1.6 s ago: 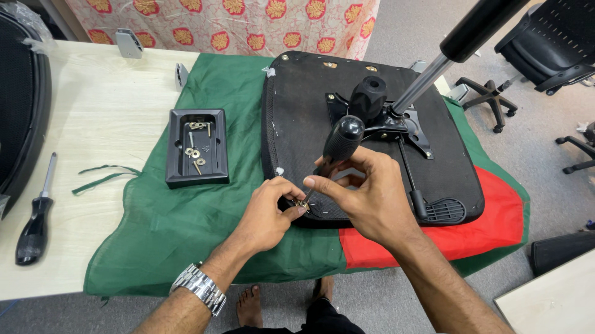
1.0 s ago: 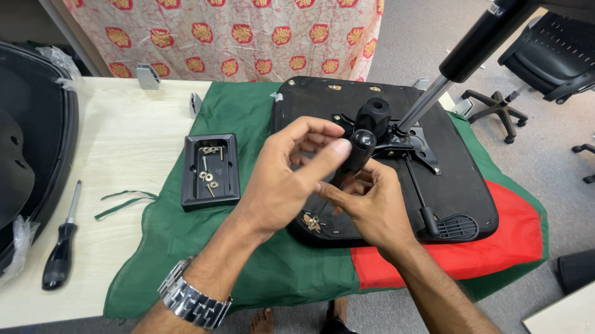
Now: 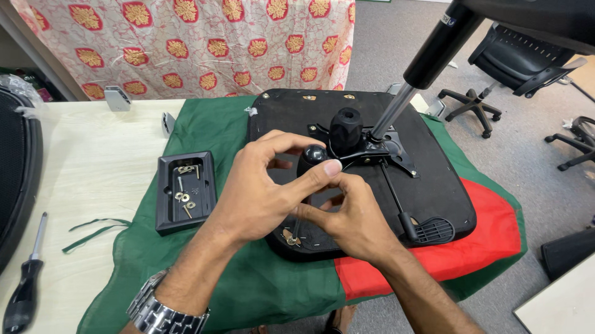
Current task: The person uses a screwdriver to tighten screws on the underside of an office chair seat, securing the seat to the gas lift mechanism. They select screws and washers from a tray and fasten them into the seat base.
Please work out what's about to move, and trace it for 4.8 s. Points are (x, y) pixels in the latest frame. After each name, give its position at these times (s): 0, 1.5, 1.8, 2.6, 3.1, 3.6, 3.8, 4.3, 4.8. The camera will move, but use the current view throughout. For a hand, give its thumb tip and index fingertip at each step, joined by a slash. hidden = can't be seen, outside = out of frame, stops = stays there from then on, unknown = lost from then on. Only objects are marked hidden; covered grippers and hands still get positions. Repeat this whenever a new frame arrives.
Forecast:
black-handled screwdriver: (310, 172) (321, 174) (314, 171) (318, 177) (323, 170) (319, 176) (315, 173) (314, 172) (320, 177)
left hand: (330, 169)/(321, 155) (338, 175)/(332, 156) (331, 166)/(316, 151) (317, 159)/(327, 155) (324, 172)/(322, 155) (325, 177)/(319, 162) (322, 171)/(321, 163) (322, 162)/(315, 153) (320, 155)/(321, 156)
right hand: (294, 211)/(308, 198) (302, 215)/(316, 201) (297, 213)/(308, 207) (301, 212)/(310, 206) (305, 209)/(296, 191) (301, 213)/(299, 201) (302, 210)/(296, 192) (304, 206)/(302, 194) (298, 217)/(303, 206)

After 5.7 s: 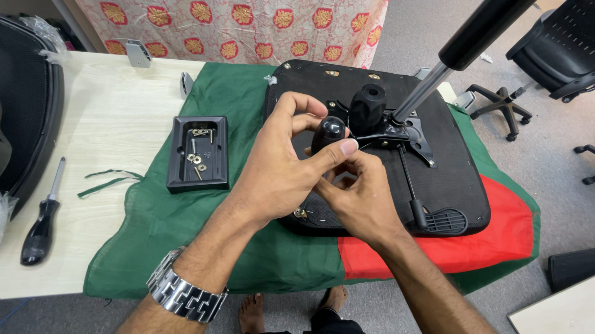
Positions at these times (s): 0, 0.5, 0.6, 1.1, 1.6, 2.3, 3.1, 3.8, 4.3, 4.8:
left hand: (351, 145)/(331, 119) (344, 137)/(329, 118) (336, 127)/(331, 114) (343, 133)/(336, 114) (351, 150)/(344, 114) (336, 149)/(336, 118) (330, 139)/(330, 130) (345, 144)/(342, 133) (337, 137)/(335, 119) (345, 151)/(334, 134)
right hand: (308, 178)/(311, 165) (304, 169)/(326, 168) (298, 180)/(313, 174) (302, 180)/(319, 180) (305, 181)/(304, 163) (309, 186)/(312, 165) (307, 193)/(310, 179) (309, 190)/(312, 171) (312, 186)/(317, 171) (310, 193)/(321, 178)

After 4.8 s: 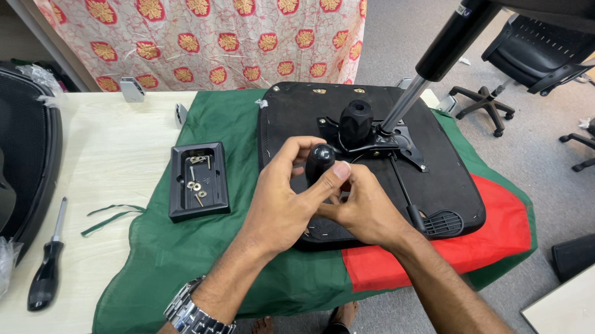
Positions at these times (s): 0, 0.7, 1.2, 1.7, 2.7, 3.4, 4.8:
black-handled screwdriver: (318, 168) (321, 177) (318, 173) (337, 181) (322, 174) (316, 169) (337, 180)
left hand: (337, 165)/(326, 150) (304, 149)/(329, 167) (318, 167)/(323, 162) (324, 171)/(320, 171) (330, 183)/(318, 163) (320, 177)/(316, 155) (344, 188)/(317, 162)
right hand: (309, 208)/(318, 192) (301, 208)/(312, 209) (306, 210)/(297, 187) (304, 209)/(314, 198) (307, 208)/(303, 197) (310, 200)/(307, 187) (309, 205)/(330, 203)

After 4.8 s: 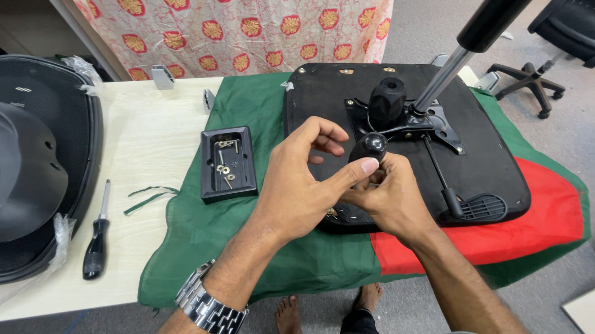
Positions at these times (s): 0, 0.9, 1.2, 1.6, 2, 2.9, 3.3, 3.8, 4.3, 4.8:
black-handled screwdriver: (364, 160) (354, 160) (354, 162) (357, 163) (365, 167) (364, 172) (370, 172) (381, 174) (376, 174) (357, 165)
left hand: (373, 165)/(345, 141) (372, 167)/(346, 148) (365, 181)/(350, 151) (359, 187)/(350, 163) (362, 196)/(352, 172) (364, 195)/(359, 177) (367, 195)/(364, 184) (365, 202)/(353, 182) (344, 206)/(333, 200) (329, 198)/(332, 196)
right hand: (335, 186)/(356, 185) (367, 179)/(339, 130) (368, 163)/(351, 130) (354, 166)/(362, 134) (349, 175)/(375, 149) (355, 170)/(367, 152) (371, 188)/(370, 149) (387, 186)/(364, 164) (353, 167)/(403, 183) (349, 184)/(353, 168)

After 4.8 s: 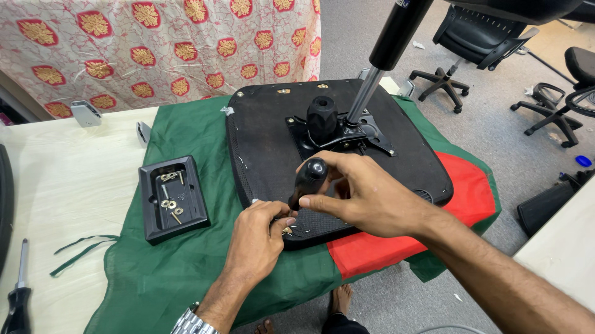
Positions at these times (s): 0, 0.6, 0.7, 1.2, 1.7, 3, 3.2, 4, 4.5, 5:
black-handled screwdriver: (306, 185) (292, 175) (294, 177) (303, 179) (297, 177) (309, 185) (307, 184) (295, 177) stops
left hand: (287, 217)/(291, 215) (285, 219)/(293, 220) (285, 221)/(292, 222) (288, 182)/(285, 153) (313, 172)/(312, 150) (320, 172)/(309, 156) (325, 177)/(308, 162) (313, 178)/(302, 153) (305, 180)/(290, 158) (297, 171)/(300, 150)
right hand: (300, 205)/(302, 187) (282, 204)/(277, 190) (283, 210)/(283, 197) (275, 214)/(289, 201) (287, 218)/(288, 213) (289, 223)/(300, 225) (290, 222)/(303, 222) (286, 218)/(288, 213) (280, 227)/(293, 219) (284, 223)/(294, 221)

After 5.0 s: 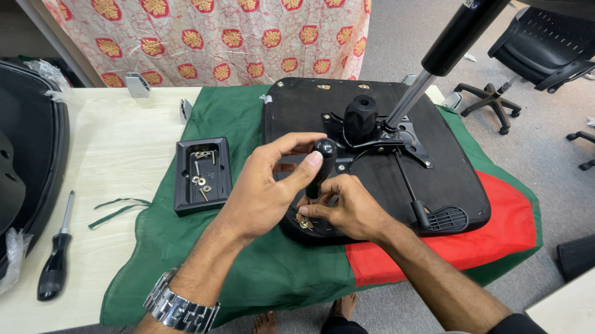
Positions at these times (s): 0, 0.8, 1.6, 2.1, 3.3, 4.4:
black-handled screwdriver: (319, 169) (301, 148) (340, 162) (341, 171) (321, 176) (327, 179)
brass screw with washer: (304, 223) (298, 217) (298, 217) (294, 220) stops
left hand: (324, 160)/(329, 141) (312, 171)/(297, 138) (313, 215)/(299, 183) (294, 252)/(289, 193) (290, 257)/(289, 193) (287, 257)/(289, 195)
right hand: (302, 211)/(311, 212) (300, 201)/(308, 198) (332, 172)/(334, 153) (342, 184)/(338, 163) (301, 173)/(323, 165) (324, 187)/(321, 158)

